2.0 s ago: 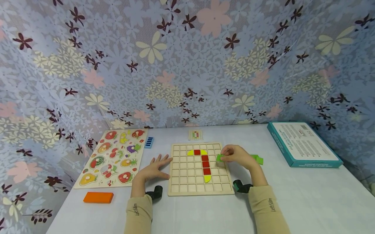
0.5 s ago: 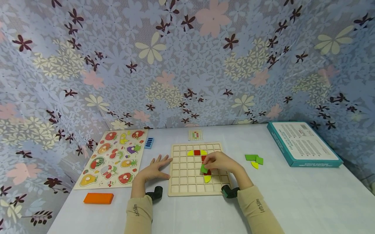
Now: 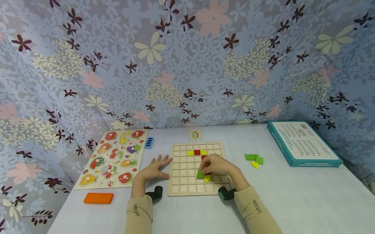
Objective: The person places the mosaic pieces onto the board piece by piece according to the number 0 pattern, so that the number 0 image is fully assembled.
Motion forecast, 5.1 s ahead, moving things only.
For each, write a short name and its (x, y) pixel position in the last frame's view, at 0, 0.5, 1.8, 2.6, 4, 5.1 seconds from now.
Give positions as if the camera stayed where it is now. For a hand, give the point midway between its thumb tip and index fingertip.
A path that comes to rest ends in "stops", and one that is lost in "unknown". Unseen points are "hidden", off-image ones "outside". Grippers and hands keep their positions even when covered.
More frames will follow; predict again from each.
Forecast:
right hand: (205, 170) (205, 174) (209, 168) (233, 165) (258, 167) (253, 168)

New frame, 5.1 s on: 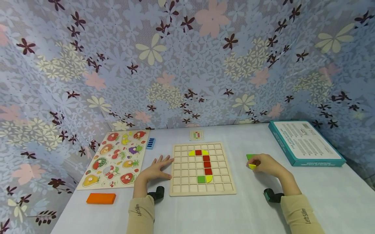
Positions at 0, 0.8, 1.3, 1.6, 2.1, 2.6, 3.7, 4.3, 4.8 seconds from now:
yellow quarter-circle mosaic tile: (252, 166) (240, 163) (226, 162) (218, 162) (210, 164) (203, 166) (192, 176) (193, 179) (193, 179)
right hand: (254, 168) (242, 163) (228, 160) (221, 160) (213, 162) (205, 164) (195, 174) (196, 177) (198, 174)

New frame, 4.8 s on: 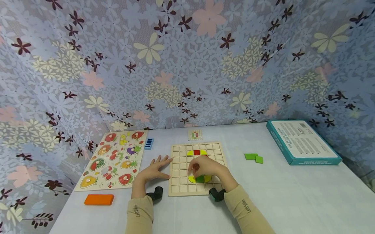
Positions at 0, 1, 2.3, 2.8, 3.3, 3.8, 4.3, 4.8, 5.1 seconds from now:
green square mosaic tile: (248, 157) (248, 157) (248, 157) (248, 157) (248, 156) (248, 155) (239, 150) (227, 148) (222, 148)
right hand: (196, 173) (213, 159) (243, 151) (250, 154) (252, 157) (251, 155) (243, 148) (232, 146) (227, 146)

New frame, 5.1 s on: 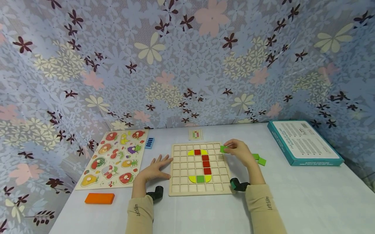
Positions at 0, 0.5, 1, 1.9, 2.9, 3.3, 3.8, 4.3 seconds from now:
green square mosaic tile: (223, 149) (218, 150) (209, 150) (194, 158) (190, 159) stops
right hand: (228, 147) (222, 147) (213, 148) (199, 154) (196, 155) (196, 155) (199, 153) (209, 150)

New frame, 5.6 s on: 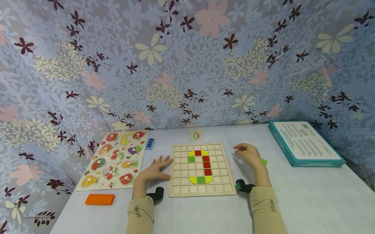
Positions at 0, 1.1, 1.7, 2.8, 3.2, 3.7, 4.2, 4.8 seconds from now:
green square mosaic tile: (256, 157) (256, 157) (255, 156) (243, 150) (237, 149) (229, 149) (222, 150) (208, 153)
right hand: (239, 149) (260, 155) (258, 155) (249, 148) (244, 147) (235, 147) (227, 147) (213, 149)

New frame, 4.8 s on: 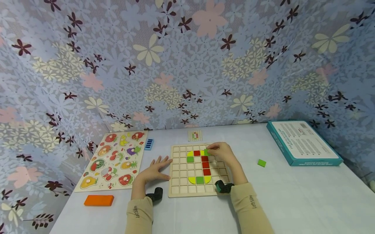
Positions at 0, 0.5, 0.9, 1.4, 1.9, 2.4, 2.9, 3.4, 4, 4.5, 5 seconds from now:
green square mosaic tile: (207, 153) (196, 159) (191, 163) (191, 166) stops
right hand: (212, 149) (202, 154) (197, 159) (196, 162) (198, 161) (207, 156) (218, 153) (234, 152) (248, 154) (257, 158) (259, 159)

